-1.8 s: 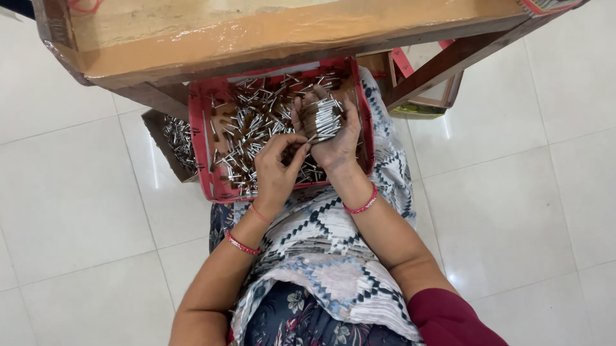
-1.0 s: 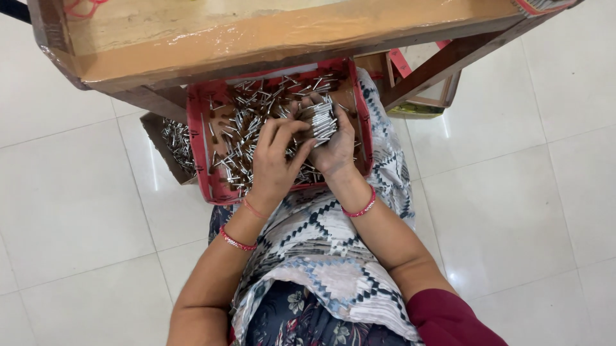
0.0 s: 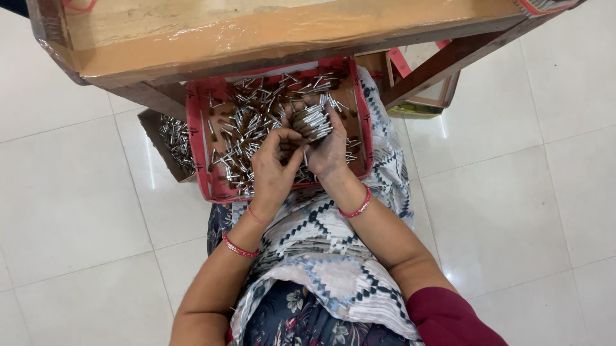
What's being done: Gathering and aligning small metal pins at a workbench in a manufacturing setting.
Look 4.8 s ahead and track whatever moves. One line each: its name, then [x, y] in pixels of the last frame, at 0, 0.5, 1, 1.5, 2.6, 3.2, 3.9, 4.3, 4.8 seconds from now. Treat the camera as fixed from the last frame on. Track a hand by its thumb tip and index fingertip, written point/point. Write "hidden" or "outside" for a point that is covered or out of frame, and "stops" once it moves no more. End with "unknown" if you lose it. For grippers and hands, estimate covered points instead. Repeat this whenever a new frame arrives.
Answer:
bundle of metal pins with brown bristle tips: [313, 122] [318, 121] [316, 124] [315, 125] [306, 130] [303, 130] [311, 129] [308, 129] hidden
left hand: [303, 147]/[297, 137] [303, 154]/[307, 144] [304, 153]/[304, 143] [299, 162]/[303, 146] [275, 112]/[282, 92] [297, 109]/[292, 90] [301, 142]/[304, 136] [286, 107]/[288, 86] [325, 120]/[324, 96]

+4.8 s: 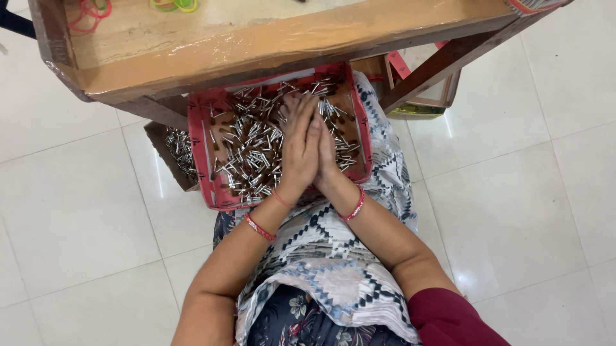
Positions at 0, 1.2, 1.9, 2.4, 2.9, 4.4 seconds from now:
left hand: [316, 121]/[315, 98] [286, 90]/[285, 67] [282, 84]/[275, 64] [291, 85]/[284, 64] [300, 90]/[296, 73] [311, 79]/[307, 67]
right hand: [318, 114]/[297, 99] [300, 99]/[290, 90] [297, 98]/[280, 97] [305, 96]/[287, 96] [315, 103]/[299, 105] [327, 96]/[310, 86]

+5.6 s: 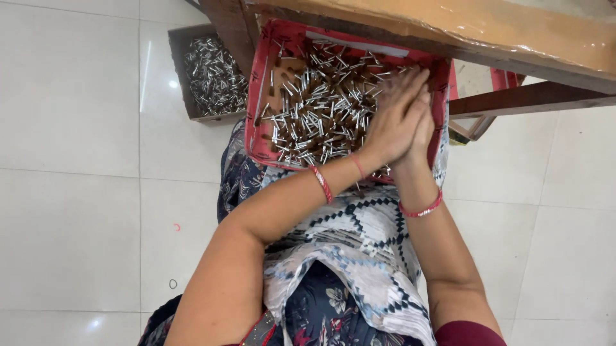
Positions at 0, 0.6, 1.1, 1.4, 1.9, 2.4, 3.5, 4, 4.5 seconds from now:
left hand: [426, 99]/[425, 71] [411, 72]/[415, 54] [414, 79]/[420, 53] [416, 78]/[422, 50] [416, 75]/[418, 50] [417, 75]/[421, 55] [415, 89]/[422, 62] [384, 78]/[416, 63] [399, 87]/[425, 64]
right hand: [427, 97]/[415, 73] [414, 93]/[397, 76] [421, 96]/[406, 78] [423, 93]/[403, 73] [422, 96]/[405, 77] [425, 94]/[408, 76] [423, 90]/[401, 76] [424, 103]/[399, 79] [428, 114]/[407, 91]

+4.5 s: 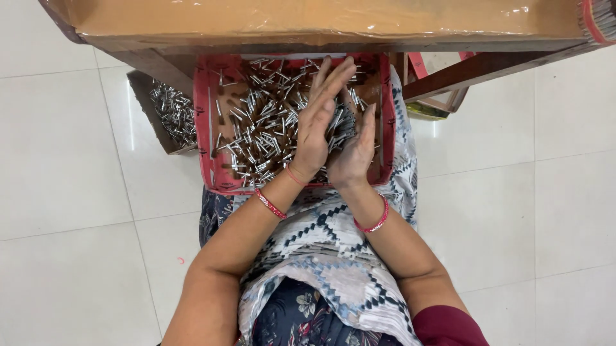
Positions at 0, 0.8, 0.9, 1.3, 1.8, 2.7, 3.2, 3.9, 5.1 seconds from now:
left hand: [329, 99]/[351, 69] [362, 104]/[372, 83] [361, 108]/[372, 86] [321, 110]/[328, 77] [335, 75]/[345, 49] [359, 99]/[367, 79] [348, 95]/[353, 78] [340, 79]/[344, 61] [344, 95]/[345, 75]
right hand: [375, 112]/[352, 91] [367, 95]/[356, 84] [373, 94]/[346, 73] [352, 88]/[339, 76] [355, 84]/[334, 77] [370, 78]/[335, 68] [365, 78]/[335, 76] [370, 86]/[338, 77] [370, 98]/[345, 77]

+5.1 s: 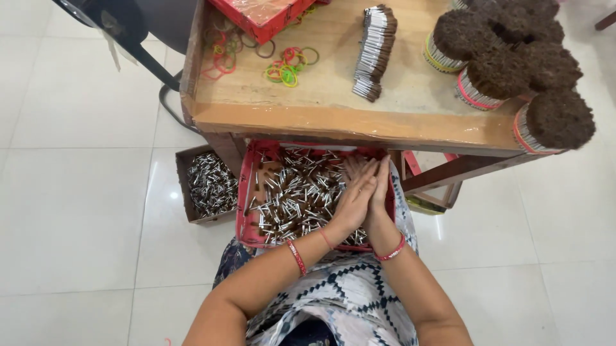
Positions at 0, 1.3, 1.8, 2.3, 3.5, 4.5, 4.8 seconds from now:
bundle of metal pins with brown bristle tips: hidden hidden [346, 194] [342, 199] hidden [329, 186] [336, 184]
left hand: [352, 168]/[354, 154] [364, 171]/[367, 155] [343, 163]/[349, 147] [334, 186]/[351, 158] [339, 165]/[340, 146] [337, 158]/[336, 145] [336, 148]/[335, 132]
right hand: [373, 171]/[354, 156] [381, 163]/[355, 151] [372, 174]/[341, 169] [386, 193]/[345, 172] [360, 167]/[336, 159] [357, 166]/[330, 162] [361, 168]/[330, 164]

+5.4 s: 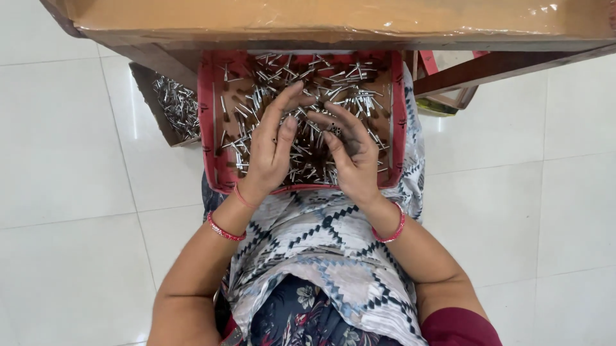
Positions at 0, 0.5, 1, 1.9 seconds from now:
left hand: [290, 117]/[298, 84] [303, 133]/[300, 123] [315, 154]/[308, 128] [322, 197]/[330, 182]
right hand: [325, 136]/[327, 105] [327, 142]/[328, 112] [346, 173]/[349, 152] [359, 165]/[357, 156]

